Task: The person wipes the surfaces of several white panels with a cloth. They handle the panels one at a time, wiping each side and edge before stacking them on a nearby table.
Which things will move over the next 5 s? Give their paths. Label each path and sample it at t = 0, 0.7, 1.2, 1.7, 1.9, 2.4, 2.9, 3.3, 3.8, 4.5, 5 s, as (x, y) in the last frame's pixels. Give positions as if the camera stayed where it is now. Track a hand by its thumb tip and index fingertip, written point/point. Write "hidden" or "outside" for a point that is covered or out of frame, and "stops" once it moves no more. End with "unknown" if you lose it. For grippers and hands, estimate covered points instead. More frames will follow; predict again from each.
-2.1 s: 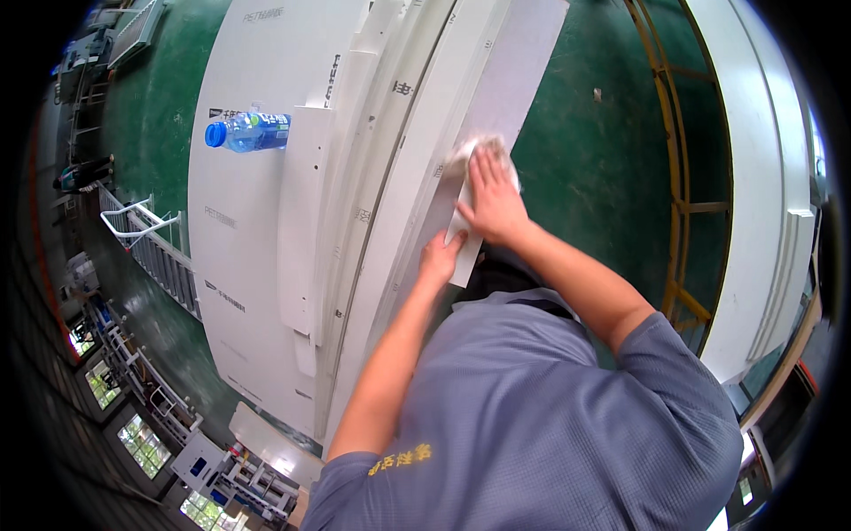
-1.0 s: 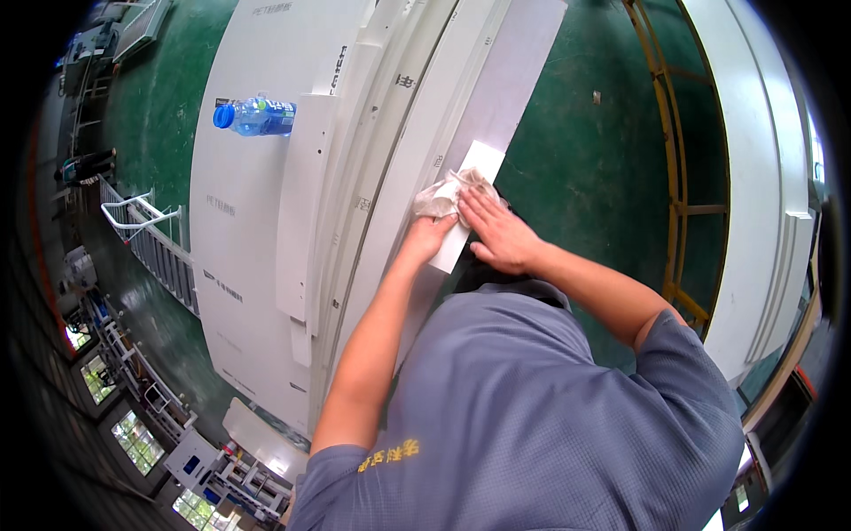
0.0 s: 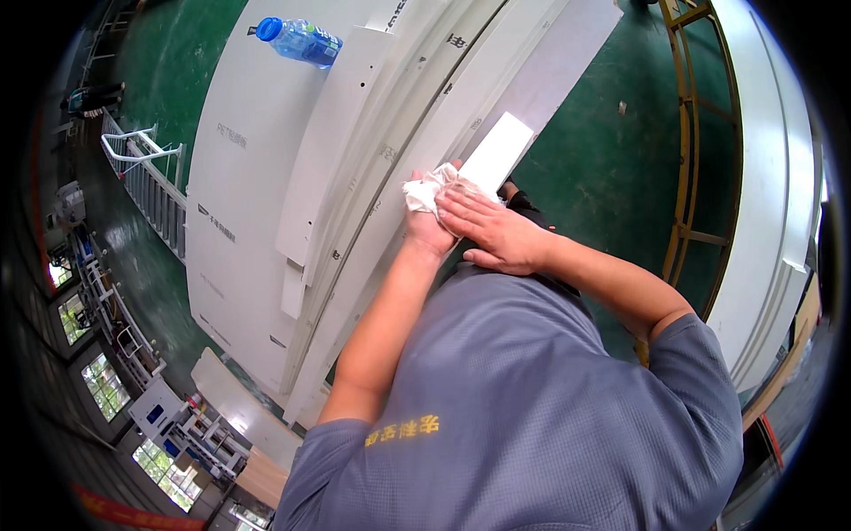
white wiping cloth: (433, 191) (391, 241) (422, 119) (416, 93) (314, 100) (322, 147) (327, 145) (536, 166) (591, 309) (649, 399) (675, 387)
short white panel: (487, 166) (430, 104) (315, 178) (320, 172) (325, 164) (329, 175) (330, 174) (339, 156) (497, 188) (726, 324) (762, 327)
white panel with drilled holes: (328, 143) (328, 143) (328, 143) (328, 143) (328, 143) (328, 143) (328, 143) (352, 121) (590, 200) (719, 347) (752, 339)
left hand: (414, 169)/(458, 157) (314, 213)/(421, 172) (319, 184)/(326, 174) (351, 167)/(303, 155) (353, 171)/(312, 154) (356, 171)/(321, 159) (354, 178)/(313, 162) (357, 173)/(319, 144) (469, 208)/(490, 156) (712, 310)/(730, 311) (756, 315)/(764, 320)
right hand: (468, 255)/(440, 214) (452, 245)/(419, 251) (449, 115)/(428, 109) (438, 90)/(422, 83) (365, 115)/(338, 101) (367, 180)/(342, 144) (377, 154)/(342, 137) (562, 190)/(554, 181) (592, 324)/(606, 321) (645, 402)/(647, 403) (677, 369)/(674, 387)

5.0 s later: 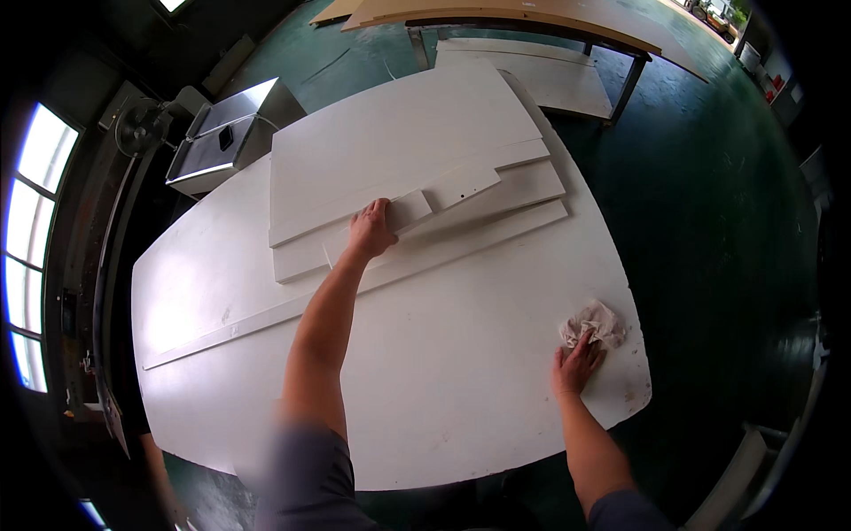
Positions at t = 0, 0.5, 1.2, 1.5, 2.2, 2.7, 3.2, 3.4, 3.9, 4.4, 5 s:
white wiping cloth: (593, 325) (594, 332) (590, 335) (591, 334) (594, 336) (597, 336) (595, 334) (595, 331) (593, 323) outside outside
short white panel: (395, 216) (407, 220) (430, 219) (437, 181) (312, 223) stops
white panel with drilled holes: (435, 199) (447, 205) (467, 213) (473, 173) (460, 181) (455, 177) (458, 171) (456, 170) stops
medium-length plain white strip: (445, 216) (445, 216) (438, 247) (427, 240) (427, 240) (422, 221) (421, 215) (419, 211) (407, 213) stops
left hand: (394, 239)/(387, 203) (400, 243)/(403, 205) (418, 246)/(424, 206) (428, 207)/(431, 169) (363, 234)/(339, 216) (424, 225)/(402, 186) (425, 224)/(401, 189) (423, 222)/(397, 188) (472, 470)/(457, 438) outside/(392, 530) outside
right hand: (562, 348)/(594, 329) (559, 362)/(591, 338) (554, 364)/(587, 341) (554, 365)/(586, 342) (561, 364)/(592, 340) (568, 363)/(595, 341) (566, 361)/(593, 340) (566, 359)/(593, 337) (565, 344)/(592, 322) outside outside

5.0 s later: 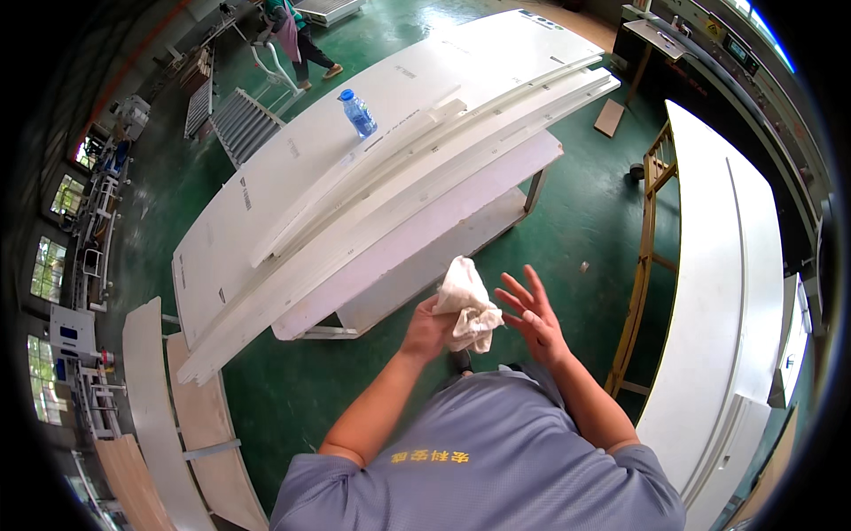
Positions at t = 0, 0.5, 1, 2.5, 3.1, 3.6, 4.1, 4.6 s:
white wiping cloth: (467, 305) (485, 211) (494, 182) (345, 200) (412, 186) (609, 323) (665, 417) (698, 443)
bunch of long white strips: (354, 177) (354, 177) (359, 169) (373, 175) (450, 149) (647, 345) (676, 427) (706, 439)
left hand: (459, 311)/(465, 295) (420, 234)/(411, 222) (349, 199)/(337, 175) (338, 203)/(344, 204) (396, 174)/(409, 146) (578, 266)/(620, 259) (672, 347)/(699, 359) (721, 385)/(730, 401)
right hand: (523, 312)/(518, 270) (490, 219)/(479, 205) (500, 186)/(487, 183) (342, 186)/(337, 196) (408, 167)/(400, 174) (632, 313)/(626, 301) (674, 420)/(676, 410) (704, 444)/(705, 440)

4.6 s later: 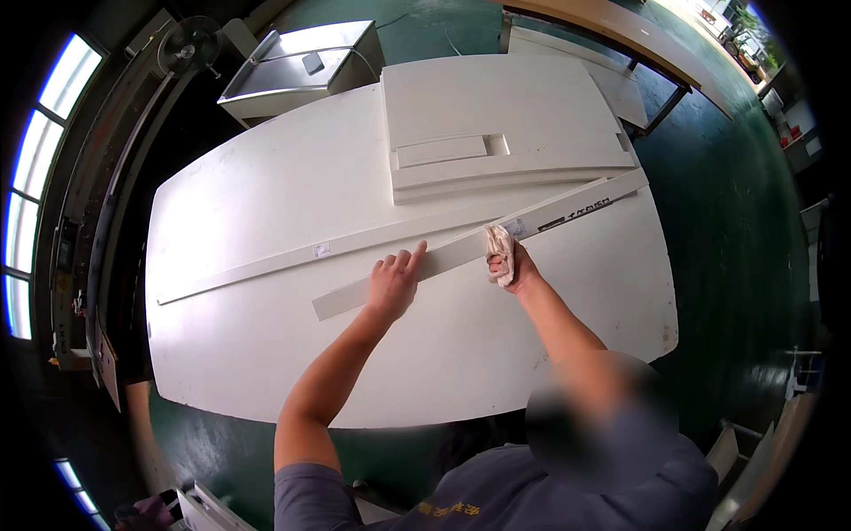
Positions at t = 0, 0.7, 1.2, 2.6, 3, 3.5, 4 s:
white wiping cloth: (500, 254) (554, 253) (565, 277) (565, 279) (566, 278) (572, 275) (573, 269)
bunch of long white strips: (489, 239) (486, 121) (491, 114) (489, 118) (491, 126) stops
very long narrow white strip: (388, 234) (388, 234) (388, 234) (388, 234) (388, 234) (429, 231) (413, 217)
left hand: (408, 274)/(423, 243) (414, 144)/(427, 115) (478, 121)/(481, 97) (472, 99)/(469, 90) (499, 171)/(504, 139) (434, 271)/(427, 240) (439, 249)/(431, 221)
right hand: (497, 234)/(492, 240) (558, 249)/(564, 242) (561, 285)/(576, 268) (561, 287)/(577, 269) (563, 286)/(578, 267) (571, 281)/(585, 261) (573, 275)/(586, 256)

